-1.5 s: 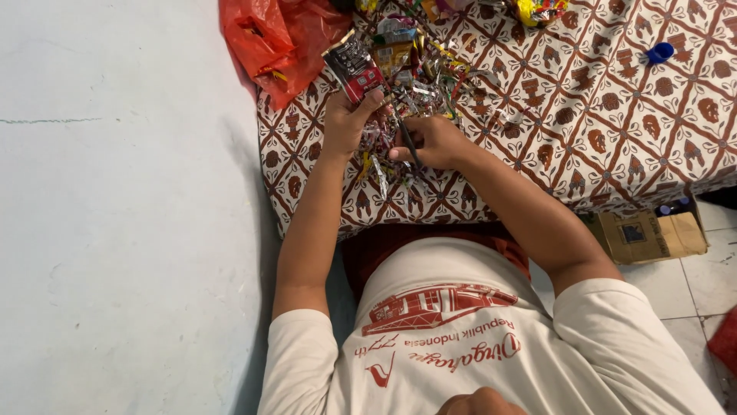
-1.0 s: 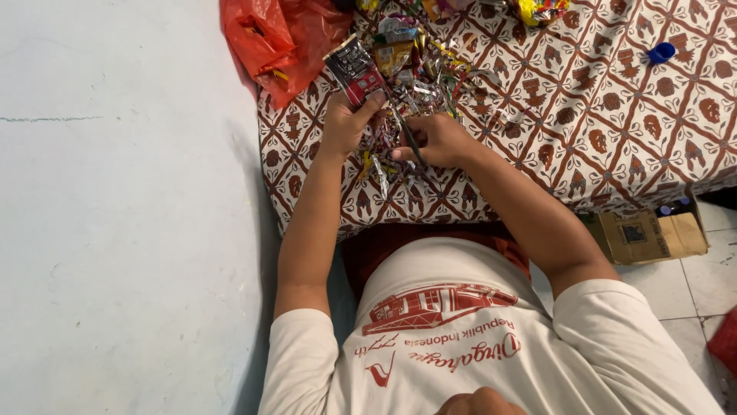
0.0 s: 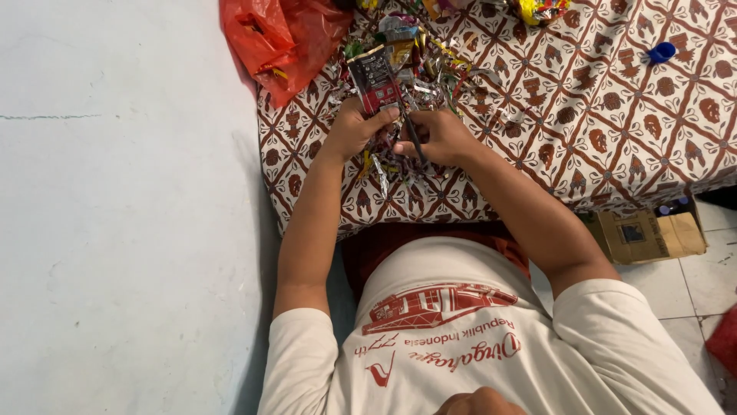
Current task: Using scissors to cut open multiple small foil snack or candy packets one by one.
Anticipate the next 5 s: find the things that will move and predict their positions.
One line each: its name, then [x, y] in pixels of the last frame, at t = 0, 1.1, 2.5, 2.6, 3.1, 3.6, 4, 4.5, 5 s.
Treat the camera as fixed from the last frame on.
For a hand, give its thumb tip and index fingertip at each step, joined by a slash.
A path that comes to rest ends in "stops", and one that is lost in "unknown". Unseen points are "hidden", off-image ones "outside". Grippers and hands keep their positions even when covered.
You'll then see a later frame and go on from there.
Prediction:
black-handled scissors: [405, 114] [422, 90] [440, 74] [426, 87] [415, 98] [402, 112] [402, 114] [412, 107] [407, 115]
red and black foil packet with silver lining: [374, 82] [400, 76] [405, 86] [393, 69] [374, 61] [362, 64] [360, 71] [369, 67] [375, 77]
left hand: [397, 105]/[393, 125] [403, 110]/[393, 134] [405, 114]/[399, 139] [394, 99]/[392, 127] [376, 86]/[383, 99] [371, 87]/[376, 90] [368, 90]/[374, 97] [355, 85]/[371, 97] [384, 95]/[381, 102]
right hand: [395, 150]/[406, 142] [394, 130]/[409, 129] [409, 109]/[418, 117] [404, 123]/[412, 124] [395, 136]/[403, 129] [402, 153]/[401, 147] [407, 156]/[400, 153] [402, 140]/[401, 138] [399, 152]/[406, 144]

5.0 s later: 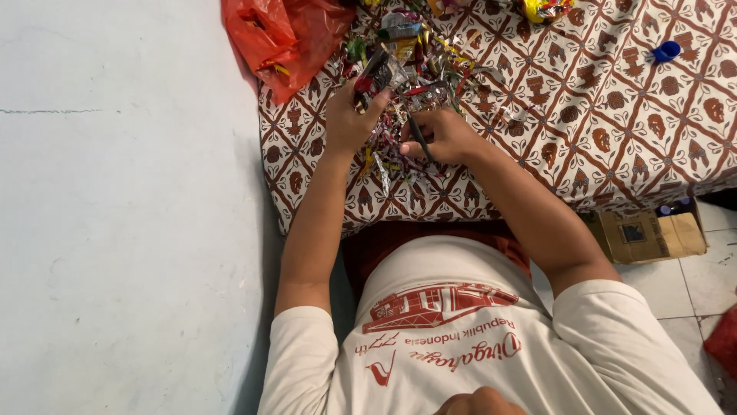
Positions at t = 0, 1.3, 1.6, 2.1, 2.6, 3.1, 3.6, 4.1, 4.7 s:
red and black foil packet with silver lining: [378, 74] [380, 66] [370, 62] [378, 71] [385, 82] [378, 79] [355, 75] [365, 84] [372, 87]
left hand: [386, 92]/[383, 100] [365, 94]/[366, 105] [388, 95]/[372, 84] [392, 98]/[371, 102] [363, 92]/[370, 104] [396, 100]/[344, 45] [350, 76]/[336, 47] [378, 97]/[375, 83] [381, 97]/[369, 86]

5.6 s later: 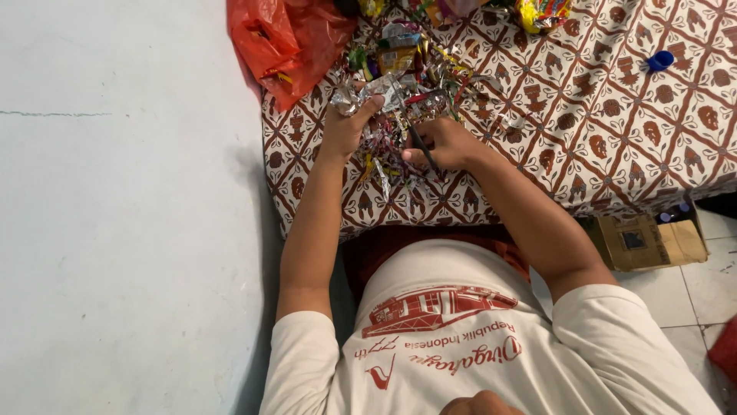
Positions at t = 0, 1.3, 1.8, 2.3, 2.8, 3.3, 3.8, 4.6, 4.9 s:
left hand: [380, 94]/[369, 83] [390, 106]/[384, 96] [389, 109]/[383, 94] [388, 108]/[385, 93] [389, 113]/[386, 95] [384, 116]/[358, 96] [381, 103]/[349, 96] [378, 95]/[377, 99] [379, 96]/[378, 104]
right hand: [402, 156]/[410, 152] [398, 155]/[408, 152] [403, 154]/[412, 150] [401, 156]/[408, 147] [401, 158]/[411, 151] [403, 159]/[416, 153] [400, 159]/[410, 153] [400, 164]/[393, 147] [398, 162]/[408, 138]

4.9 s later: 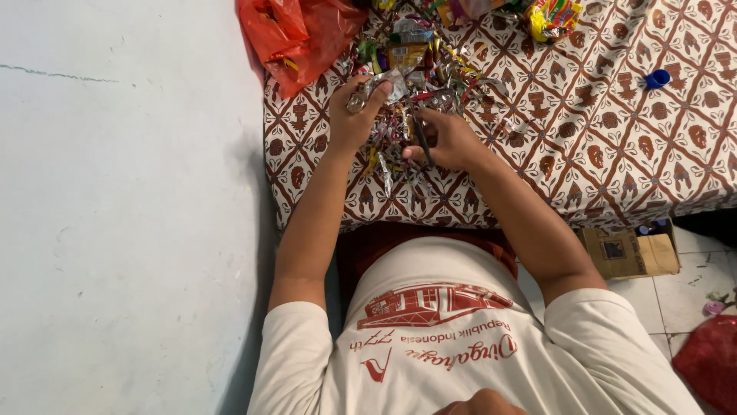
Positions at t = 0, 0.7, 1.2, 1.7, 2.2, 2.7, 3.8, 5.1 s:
red and black foil packet with silver lining: [378, 89] [373, 89] [375, 89] [376, 95] [376, 97] [381, 104] stops
left hand: [389, 88]/[386, 96] [385, 86]/[386, 89] [386, 90]/[383, 86] [392, 93]/[387, 110] [392, 99]/[383, 112] [405, 105]/[391, 97] [402, 107]/[355, 90] [406, 118]/[398, 108]
right hand: [402, 156]/[412, 134] [410, 157]/[418, 149] [408, 157]/[419, 150] [407, 159]/[418, 150] [407, 158]/[418, 149] [402, 158]/[417, 148] [405, 159]/[414, 149] [409, 153]/[420, 146]

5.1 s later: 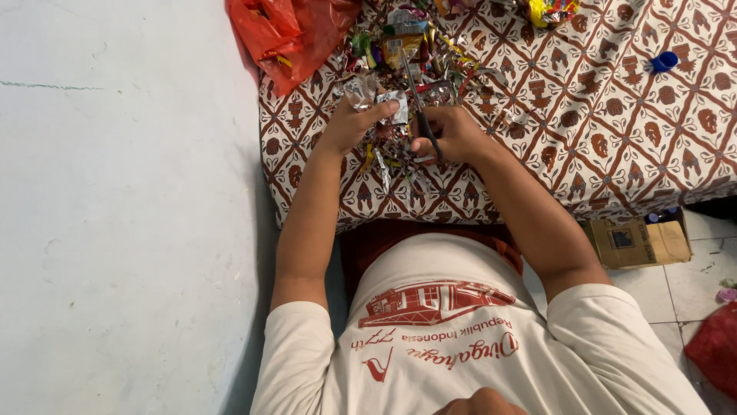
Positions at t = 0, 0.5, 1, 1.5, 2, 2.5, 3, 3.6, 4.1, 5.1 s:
black-handled scissors: [418, 108] [410, 119] [411, 118] [411, 120] [411, 119] [412, 118] [414, 118] [410, 118] stops
left hand: [403, 112]/[395, 102] [384, 83]/[378, 98] [390, 91]/[386, 96] [385, 89]/[384, 109] [389, 96]/[366, 123] [401, 100]/[387, 110] [410, 104]/[387, 126] [388, 88]/[379, 79] [392, 96]/[384, 125] [389, 107]/[378, 118]

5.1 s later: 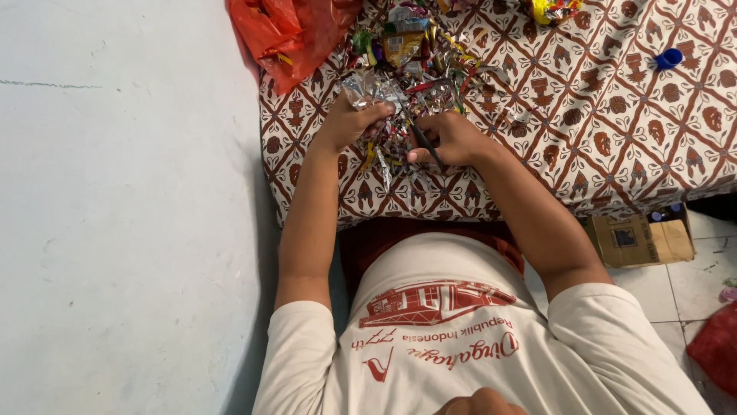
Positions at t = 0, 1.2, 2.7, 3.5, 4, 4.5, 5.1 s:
left hand: [392, 106]/[380, 117] [382, 88]/[375, 82] [385, 87]/[383, 85] [375, 80]/[370, 81] [380, 85]/[374, 79] [377, 85]/[370, 80] [388, 97]/[384, 100]

